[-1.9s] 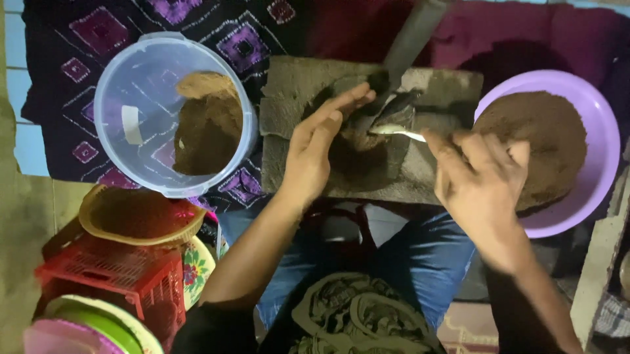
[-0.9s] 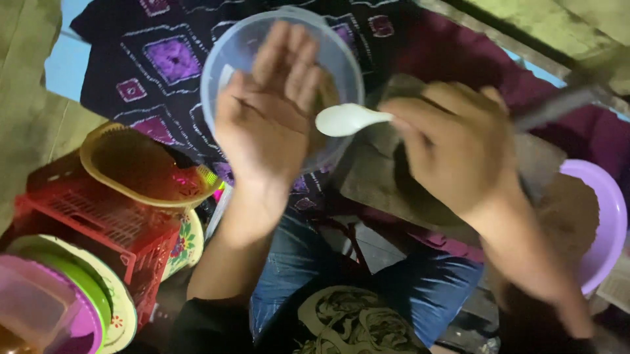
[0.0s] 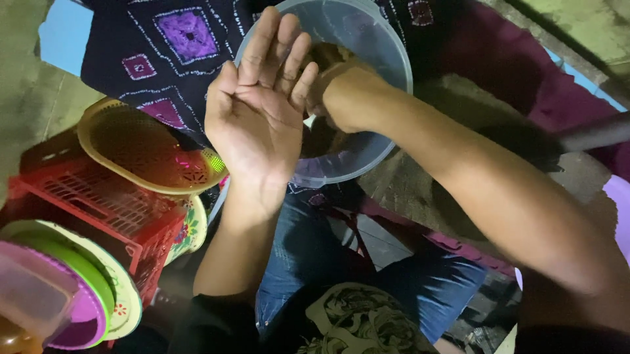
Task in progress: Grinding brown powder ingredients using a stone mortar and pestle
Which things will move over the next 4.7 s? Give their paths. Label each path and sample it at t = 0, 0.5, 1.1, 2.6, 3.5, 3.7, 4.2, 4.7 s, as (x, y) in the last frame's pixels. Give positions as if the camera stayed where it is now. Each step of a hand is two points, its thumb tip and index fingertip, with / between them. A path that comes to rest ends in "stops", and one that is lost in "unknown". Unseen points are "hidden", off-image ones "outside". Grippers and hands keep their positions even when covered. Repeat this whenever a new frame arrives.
white plastic spoon: (310, 121) (336, 100) (364, 113) (497, 200) (511, 213) (513, 211) (419, 163) (322, 99)
left hand: (226, 69)/(274, 19) (220, 79)/(263, 21) (298, 96)/(351, 55) (522, 194)/(542, 169) (482, 173)/(508, 151) (471, 164)/(515, 150) (355, 129)/(407, 88) (233, 88)/(262, 45)
right hand: (338, 109)/(332, 112) (361, 80)/(342, 85) (405, 91)/(382, 90) (534, 220)/(536, 200) (548, 241)/(550, 222) (558, 242)/(559, 218) (482, 174)/(466, 155) (339, 83)/(352, 91)

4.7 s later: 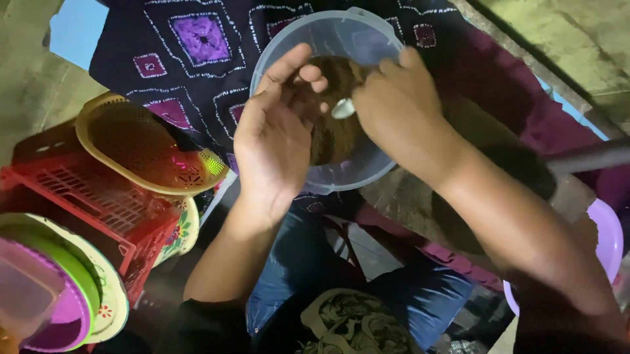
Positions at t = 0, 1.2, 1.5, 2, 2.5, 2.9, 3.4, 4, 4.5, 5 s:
white plastic spoon: (344, 108) (350, 117) (366, 102) (410, 127) (511, 181) (510, 216) (492, 220) (499, 219) (508, 225) (462, 186)
left hand: (274, 88)/(306, 51) (274, 88)/(306, 58) (276, 92)/(313, 51) (350, 113)/(403, 83) (442, 145)/(495, 130) (508, 208)/(530, 186) (497, 199)/(474, 201) (504, 211)/(532, 186) (529, 220)/(536, 186) (393, 126)/(451, 113)
right hand: (363, 95)/(373, 103) (373, 105)/(361, 112) (414, 75)/(381, 82) (460, 110)/(424, 106) (575, 174)/(543, 169) (563, 242)/(535, 227) (521, 244)/(524, 223) (536, 249)/(537, 225) (541, 266)/(549, 241) (526, 209)/(513, 188)

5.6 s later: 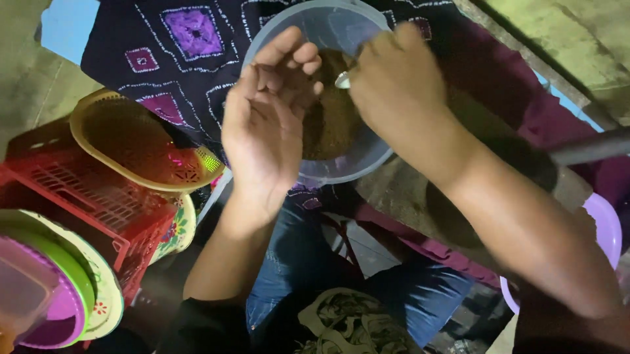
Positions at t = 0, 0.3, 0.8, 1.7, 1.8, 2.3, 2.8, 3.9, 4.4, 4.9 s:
white plastic spoon: (344, 81) (340, 98) (335, 122) (359, 118) (368, 119) (474, 156) (519, 207) (515, 213) (410, 153) (333, 76)
left hand: (249, 72)/(298, 38) (255, 70)/(301, 35) (244, 73)/(289, 36) (298, 96)/(349, 62) (306, 99)/(358, 65) (423, 126)/(475, 108) (496, 173)/(521, 160) (467, 154)/(510, 144) (344, 108)/(403, 79) (216, 82)/(262, 28)
right hand: (361, 77)/(371, 74) (338, 79)/(341, 73) (368, 99)/(371, 102) (406, 92)/(378, 94) (415, 94)/(387, 96) (529, 144)/(496, 142) (567, 213)/(541, 201) (566, 253)/(557, 226) (476, 169)/(455, 147) (356, 77)/(364, 73)

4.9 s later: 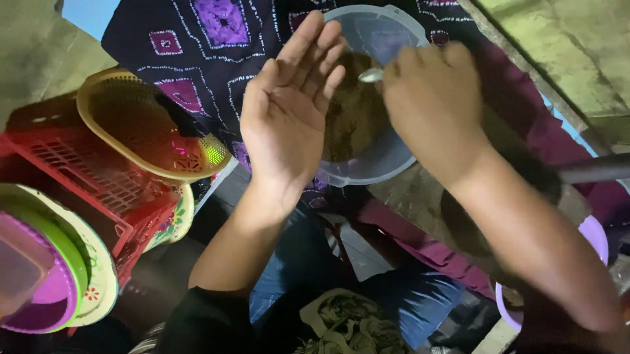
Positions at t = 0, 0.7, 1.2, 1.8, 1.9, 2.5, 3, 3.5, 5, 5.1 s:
white plastic spoon: (371, 76) (348, 126) (357, 115) (381, 96) (385, 98) (479, 150) (488, 189) (471, 177) (475, 176) (475, 172)
left hand: (270, 69)/(319, 19) (281, 62)/(334, 16) (282, 64)/(329, 22) (333, 81)/(386, 55) (339, 83)/(390, 58) (456, 128)/(513, 116) (525, 182)/(540, 158) (518, 195)/(539, 168) (477, 169)/(496, 151) (478, 167)/(497, 149)
right hand: (395, 79)/(403, 76) (369, 111)/(361, 115) (383, 101)/(370, 100) (441, 77)/(413, 78) (449, 81)/(416, 80) (572, 165)/(548, 155) (563, 221)/(542, 212) (541, 230)/(523, 215) (541, 243)/(531, 222) (529, 236)/(524, 217)

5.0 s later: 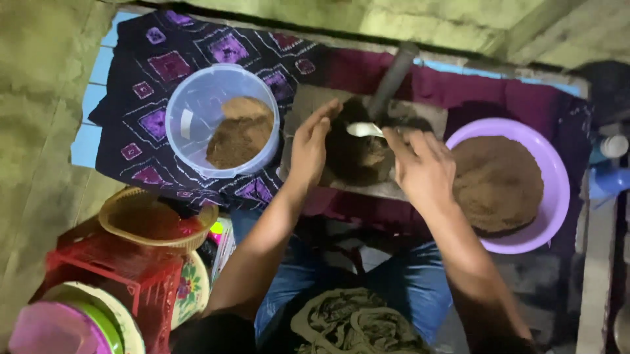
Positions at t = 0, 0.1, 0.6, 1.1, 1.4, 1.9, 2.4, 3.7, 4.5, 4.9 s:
white plastic spoon: (366, 130) (370, 127) (392, 131) (391, 124) (376, 114) (270, 120) (252, 127) stops
long dark pestle: (393, 81) (393, 81) (393, 81) (393, 81) (393, 81) (393, 81) (393, 81) (383, 83) (351, 111) (301, 107)
left hand: (325, 120)/(337, 102) (324, 118)/(336, 101) (309, 112)/(329, 92) (315, 108)/(328, 92) (286, 106)/(306, 86) (182, 112)/(185, 105) (180, 105)/(183, 107) (386, 104)/(381, 85) (363, 125)/(360, 109) (325, 110)/(316, 92)
right hand: (402, 142)/(391, 133) (404, 144)/(391, 134) (419, 145)/(412, 141) (417, 141)/(409, 137) (404, 128)/(392, 124) (267, 103)/(266, 105) (251, 107)/(247, 102) (384, 144)/(383, 140) (403, 164)/(393, 160) (398, 152)/(386, 152)

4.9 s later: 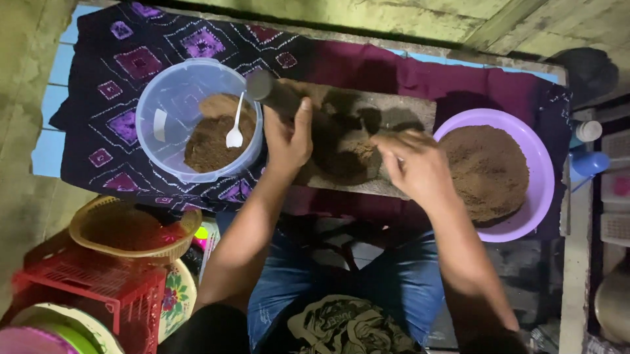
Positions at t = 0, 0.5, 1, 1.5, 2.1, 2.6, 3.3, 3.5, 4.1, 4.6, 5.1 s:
long dark pestle: (283, 100) (278, 97) (272, 105) (259, 112) (271, 119) (273, 123) (271, 120) (276, 122) (268, 119) (274, 112) (277, 120)
metal spoon: (366, 146) (369, 143) (371, 149) (358, 127) (367, 144) (359, 144) (361, 137) (358, 142) (357, 148) (379, 139) (383, 138)
left hand: (308, 103)/(298, 84) (302, 99)/(290, 85) (294, 106)/(279, 87) (279, 103)/(280, 95) (295, 118)/(293, 107) (288, 116)/(281, 105) (285, 117)/(277, 101) (286, 117)/(273, 96) (288, 114)/(275, 100) (301, 109)/(286, 94) (316, 109)/(307, 118)
right hand: (384, 144)/(372, 143) (389, 150)/(379, 141) (389, 149)/(373, 141) (371, 131)/(363, 132) (387, 148)/(377, 149) (382, 154)/(372, 155) (385, 148)/(375, 148) (374, 146)/(366, 148) (362, 160)/(358, 158) (392, 156)/(382, 146) (400, 156)/(388, 146)

